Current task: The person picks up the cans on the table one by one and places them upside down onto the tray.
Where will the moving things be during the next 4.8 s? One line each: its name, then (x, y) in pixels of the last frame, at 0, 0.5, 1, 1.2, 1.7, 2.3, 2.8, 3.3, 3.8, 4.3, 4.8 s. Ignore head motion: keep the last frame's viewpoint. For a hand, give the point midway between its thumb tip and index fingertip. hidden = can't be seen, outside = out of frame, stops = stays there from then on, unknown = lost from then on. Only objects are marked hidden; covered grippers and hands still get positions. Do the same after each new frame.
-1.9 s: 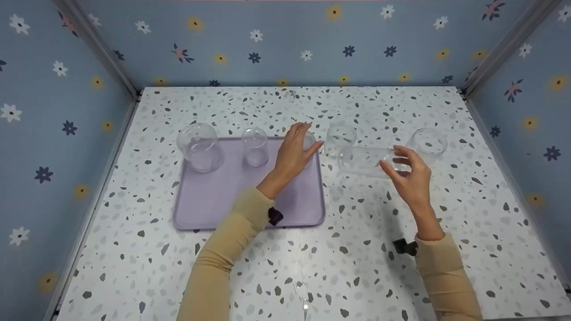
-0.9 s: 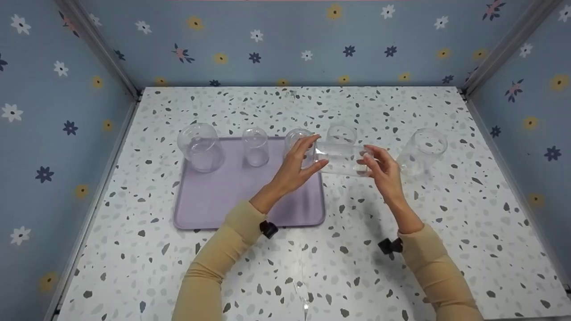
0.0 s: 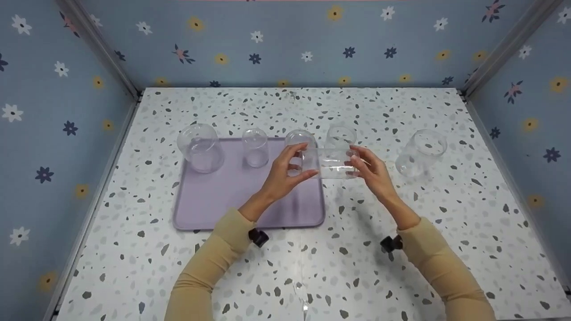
tall narrow clear plastic can: (327, 163) (305, 172) (285, 180) (276, 181) (255, 183) (233, 184) (216, 186) (203, 189) (194, 190) stops
left hand: (305, 155) (291, 162) (274, 168) (269, 168) (250, 169) (230, 169) (214, 172) (202, 173) (193, 174) stops
right hand: (346, 149) (357, 147) (373, 143) (382, 139) (399, 130) (409, 131) stops

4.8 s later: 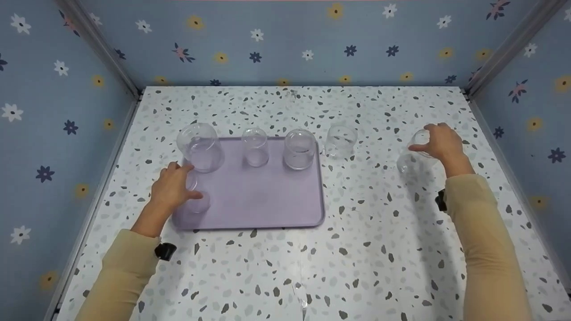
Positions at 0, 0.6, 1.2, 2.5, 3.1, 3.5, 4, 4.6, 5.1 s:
large wide clear plastic can: (422, 152) (423, 153) (413, 150) (377, 137) (357, 147) (344, 155) (329, 162) (321, 167) (314, 169)
left hand: (191, 178) (191, 173) (202, 164) (237, 141) (258, 143) (269, 145) (279, 148) (289, 153) (285, 158)
right hand: (411, 135) (411, 135) (409, 130) (388, 122) (374, 133) (362, 140) (350, 146) (343, 150) (335, 151)

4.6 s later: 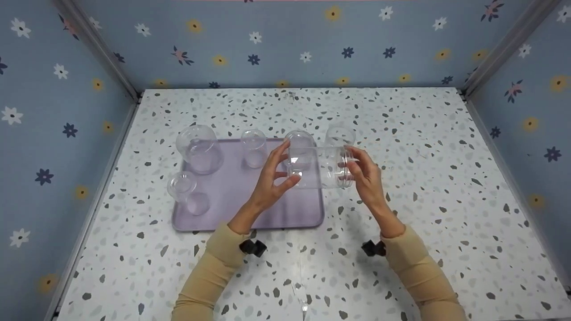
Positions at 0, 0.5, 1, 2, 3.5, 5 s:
large wide clear plastic can: (319, 167) (312, 169) (310, 169) (276, 185) (248, 189) (247, 190)
left hand: (287, 154) (284, 158) (280, 160) (270, 168) (253, 176) (250, 179)
right hand: (341, 150) (334, 151) (330, 150) (322, 149) (329, 133) (326, 130)

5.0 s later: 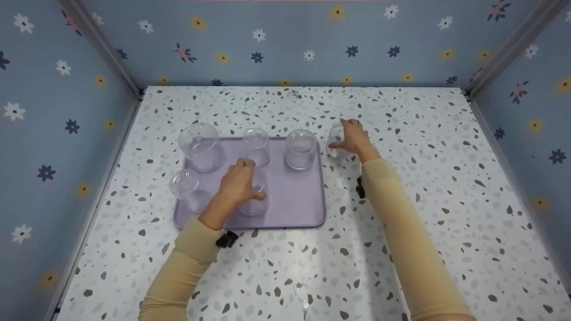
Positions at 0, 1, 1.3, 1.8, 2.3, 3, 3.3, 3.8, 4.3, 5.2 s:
short clear plastic can: (342, 141) (343, 141) (345, 137) (351, 124) (346, 119) (338, 127) (335, 135) (327, 149) (325, 160) (326, 169)
left hand: (252, 178) (254, 176) (255, 174) (258, 168) (261, 152) (273, 137) (279, 136) (292, 141) (304, 152) (309, 164)
right hand: (329, 129) (331, 129) (333, 125) (339, 115) (337, 110) (334, 118) (333, 127) (330, 139) (328, 148) (329, 155)

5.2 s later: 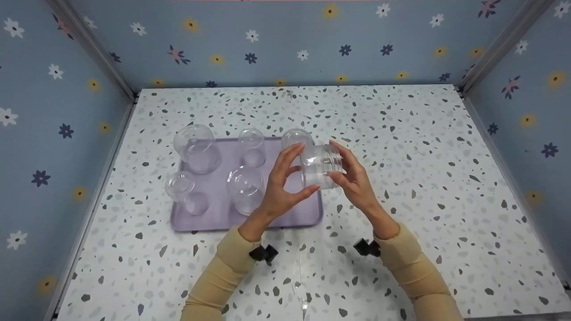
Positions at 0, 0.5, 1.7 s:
short clear plastic can: (320, 167) (317, 168) (301, 188)
left hand: (304, 163) (305, 163) (304, 178)

